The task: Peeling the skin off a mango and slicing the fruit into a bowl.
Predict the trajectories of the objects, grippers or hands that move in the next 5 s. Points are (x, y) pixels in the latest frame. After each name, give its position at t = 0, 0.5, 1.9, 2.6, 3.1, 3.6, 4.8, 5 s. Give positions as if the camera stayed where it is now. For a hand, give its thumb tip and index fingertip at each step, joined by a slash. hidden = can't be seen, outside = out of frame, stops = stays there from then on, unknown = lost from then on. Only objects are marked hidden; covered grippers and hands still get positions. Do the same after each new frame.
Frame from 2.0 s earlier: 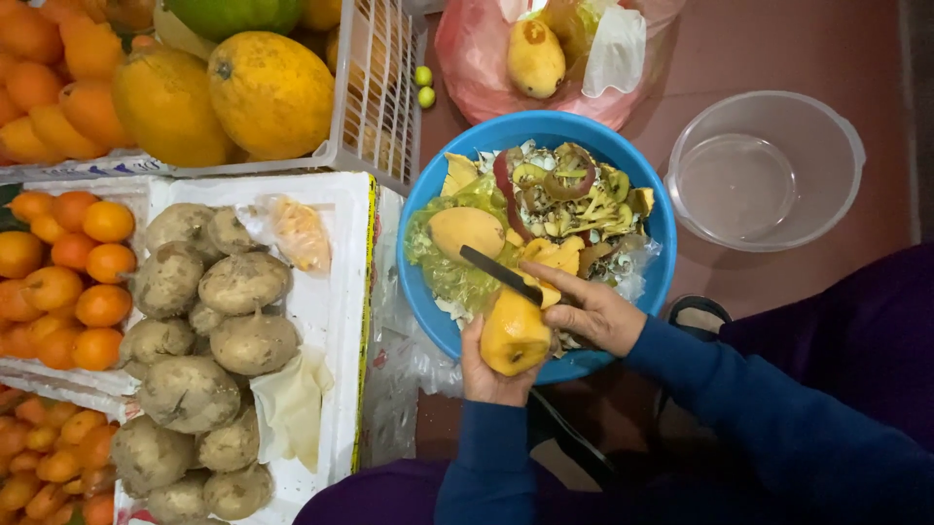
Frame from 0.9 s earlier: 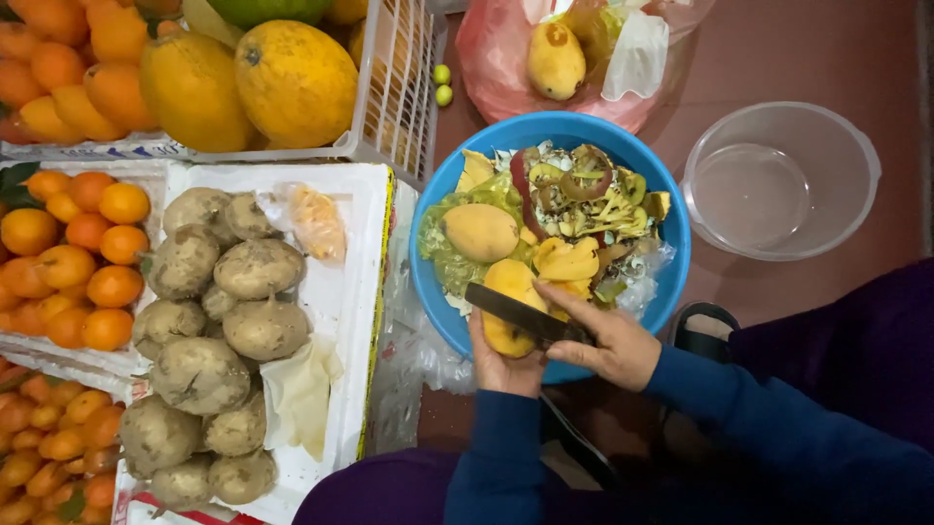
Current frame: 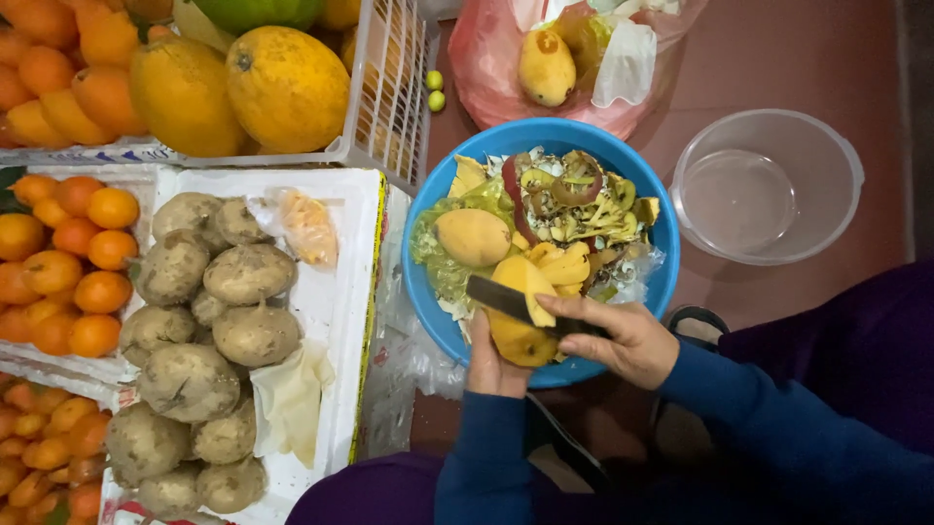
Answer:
yellow mango: (521, 312) (534, 325) (539, 350) (543, 357) (538, 354) (520, 346) (505, 323) (508, 321)
dark-bladed knife: (540, 314) (540, 320) (546, 312) (570, 313) (574, 313) (576, 302) (520, 334) (521, 327)
left hand: (466, 308)/(504, 291) (488, 316)/(518, 296) (550, 365)/(538, 315) (547, 388)/(535, 310) (531, 378)/(535, 318) (500, 333)/(516, 308) (468, 302)/(496, 294) (472, 305)/(497, 295)
right hand: (558, 343)/(537, 294) (558, 358)/(537, 290) (573, 348)/(546, 295) (591, 323)/(559, 293) (591, 310)/(563, 311) (571, 291)/(566, 311) (527, 361)/(507, 304) (533, 351)/(512, 295)

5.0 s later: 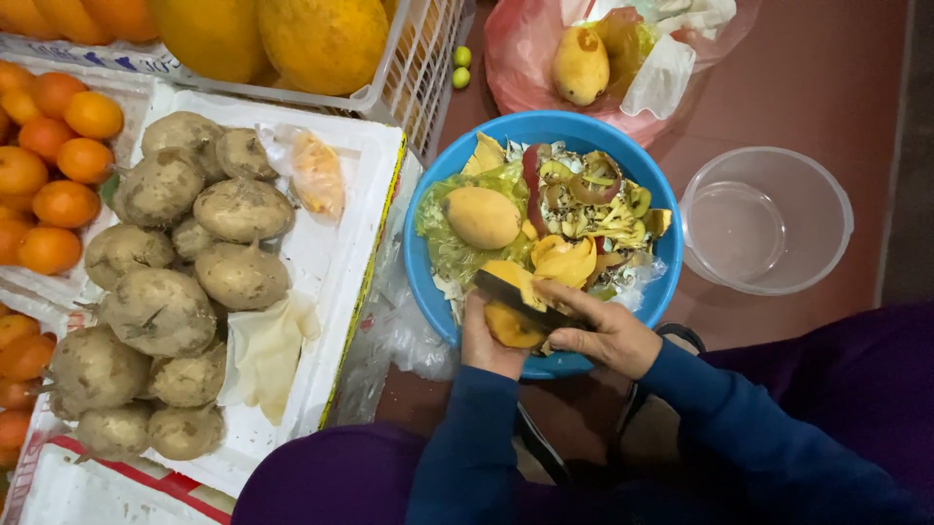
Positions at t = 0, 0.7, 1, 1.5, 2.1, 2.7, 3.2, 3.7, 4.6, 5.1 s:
yellow mango: (511, 306) (520, 309) (524, 308) (530, 296) (536, 287) (540, 301) (547, 304) (539, 309) (509, 277) (521, 285)
dark-bladed knife: (537, 311) (541, 293) (549, 287) (566, 281) (576, 278) (592, 293) (600, 288) (598, 302) (556, 341) (558, 336)
left hand: (480, 283)/(502, 279) (496, 291)/(511, 275) (503, 295)/(513, 279) (528, 302)/(519, 263) (549, 319)/(518, 263) (543, 327)/(524, 260) (537, 344)/(527, 274) (528, 348)/(515, 277) (457, 268)/(498, 253) (468, 275)/(491, 255)
right hand: (546, 336)/(532, 278) (569, 319)/(549, 273) (576, 306)/(551, 267) (578, 316)/(565, 265) (584, 312)/(578, 250) (607, 310)/(578, 264) (613, 299)/(585, 261) (605, 298)/(578, 270) (581, 367)/(555, 271) (591, 371)/(558, 274)

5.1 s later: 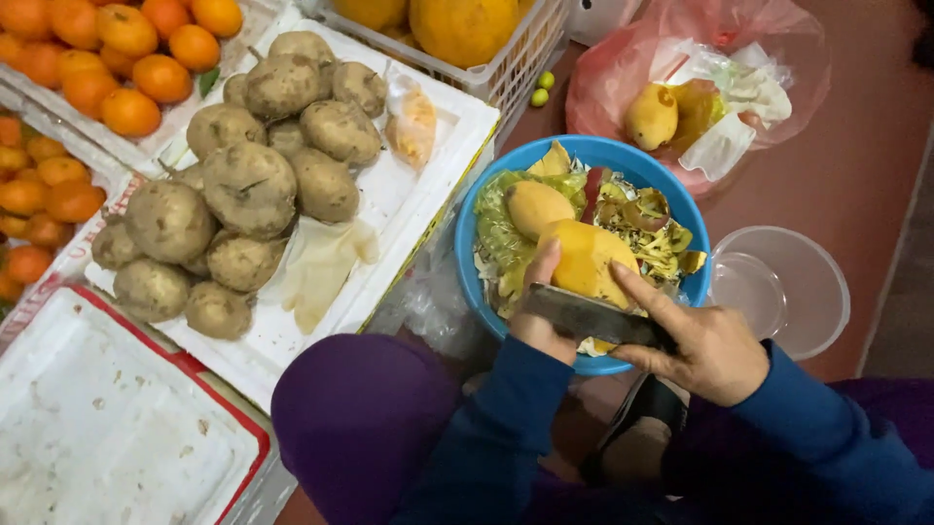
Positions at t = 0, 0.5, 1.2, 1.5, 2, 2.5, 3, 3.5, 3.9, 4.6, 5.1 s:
yellow mango: (588, 267) (602, 263) (592, 263) (595, 268) (586, 274) (590, 279) (588, 282) (584, 290) (583, 291) (585, 298) (563, 286)
dark-bladed knife: (606, 321) (615, 315) (627, 301) (631, 289) (623, 291) (635, 288) (642, 290) (650, 312) (646, 311) (633, 313) (608, 325)
left hand: (550, 242)/(565, 236) (562, 249)/(576, 237) (565, 257)/(572, 235) (568, 261)/(574, 237) (576, 270)/(557, 240) (597, 288)/(563, 240) (599, 309)/(556, 235) (585, 314)/(548, 243) (582, 308)/(553, 246) (565, 293)/(565, 255) (528, 251)/(554, 266)
right hand: (624, 361)/(625, 267) (639, 349)/(634, 269) (646, 350)/(637, 269) (654, 341)/(634, 276) (644, 342)/(629, 270) (652, 323)/(637, 262) (651, 319)/(642, 257) (657, 309)/(638, 260) (655, 297)/(632, 266) (650, 295)/(634, 288) (623, 349)/(616, 278)

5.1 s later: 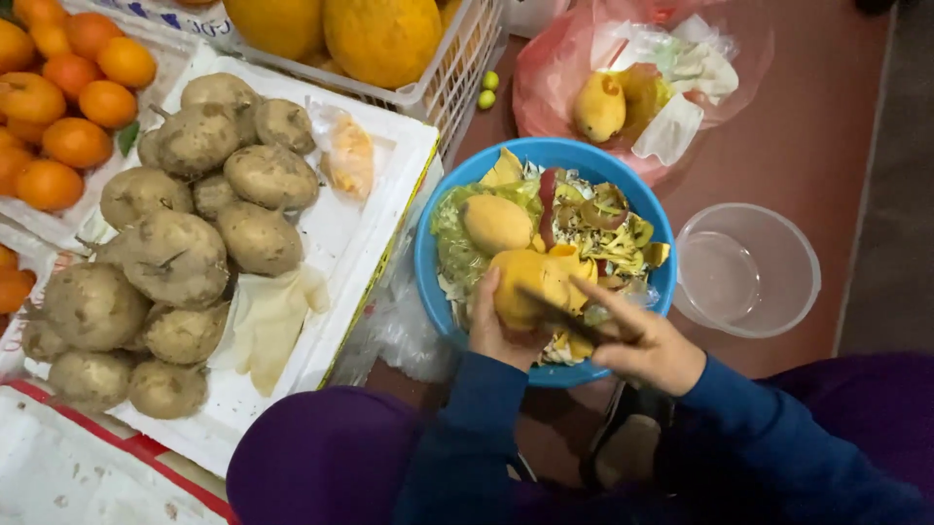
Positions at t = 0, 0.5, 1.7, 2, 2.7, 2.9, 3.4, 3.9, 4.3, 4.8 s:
yellow mango: (530, 289) (541, 289) (532, 284) (536, 287) (535, 292) (527, 286) (528, 283) (525, 279) (532, 273) (531, 268)
dark-bladed knife: (578, 327) (562, 333) (570, 298) (576, 297) (612, 300) (610, 314) (567, 316) (567, 278) (576, 263) (626, 262)
left hand: (489, 257)/(519, 267) (493, 256)/(530, 267) (495, 261)/(525, 269) (497, 263)/(530, 264) (495, 264)/(535, 273) (485, 257)/(528, 268) (480, 260)/(524, 257) (482, 257)/(516, 258) (495, 239)/(530, 252) (486, 250)/(532, 254)
right hand: (596, 351)/(583, 276) (580, 370)/(563, 282) (584, 341)/(569, 274) (594, 332)/(575, 272) (626, 279)/(603, 287) (619, 289)/(596, 300) (567, 352)/(568, 268) (574, 316)/(566, 258) (586, 281)/(574, 240) (620, 258)/(605, 225)

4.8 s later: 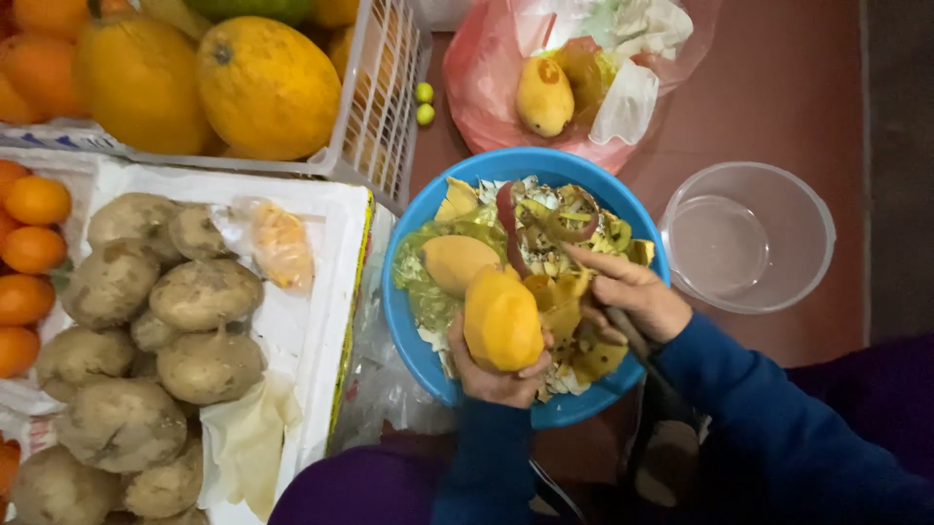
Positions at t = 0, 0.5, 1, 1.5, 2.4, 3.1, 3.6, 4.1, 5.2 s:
yellow mango: (502, 318) (514, 307) (613, 310) (662, 337) (712, 331) (829, 329) (917, 288) (794, 291) (764, 301)
dark-bladed knife: (598, 289) (610, 276) (662, 390) (705, 404) (738, 391) (854, 365) outside (808, 310) (782, 330)
left hand: (449, 312)/(498, 303) (461, 303)/(516, 289) (565, 290)/(595, 278) (612, 299)/(637, 298) (670, 286)/(672, 287) (784, 273)/(786, 280) (831, 242)/(881, 247) (779, 286)/(767, 249) (762, 297)/(732, 261)
right hand: (590, 288)/(566, 251) (617, 309)/(613, 242) (695, 441)/(667, 312) (735, 452)/(720, 310) (763, 438)/(771, 306) (884, 420)/(889, 290) outside (827, 350)/(848, 259) (786, 362)/(800, 288)

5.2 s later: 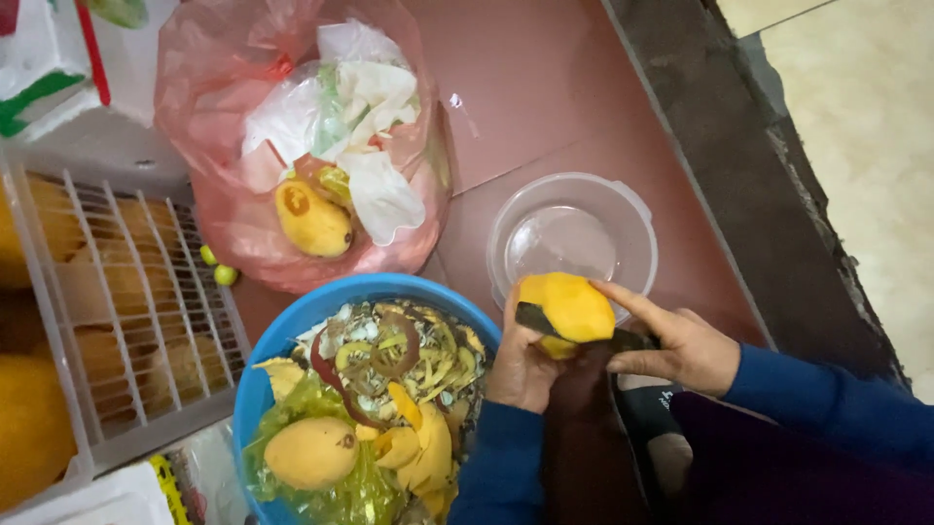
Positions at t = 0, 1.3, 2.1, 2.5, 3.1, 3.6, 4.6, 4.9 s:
yellow mango: (563, 312) (583, 332) (592, 325) (590, 316) (573, 313) (576, 317) (577, 317) (554, 300)
dark-bladed knife: (590, 335) (589, 325) (587, 321) (580, 320) (596, 325) (607, 316) (662, 310) (625, 349)
mango slice: hidden hidden (600, 313) (598, 311) (584, 310) (588, 311) (543, 239) (543, 239)
left hand: (548, 323)/(527, 277) (555, 327)/(551, 300) (575, 337)/(550, 284) (585, 346)/(547, 280) (560, 342)/(534, 269) (568, 338)/(536, 274) (561, 320)/(548, 278) (526, 300)/(535, 268)
right hand: (603, 371)/(589, 278) (623, 364)/(592, 288) (623, 372)/(592, 278) (610, 377)/(585, 271) (629, 382)/(603, 272) (631, 368)/(602, 277) (658, 305)/(629, 272) (646, 376)/(617, 299)

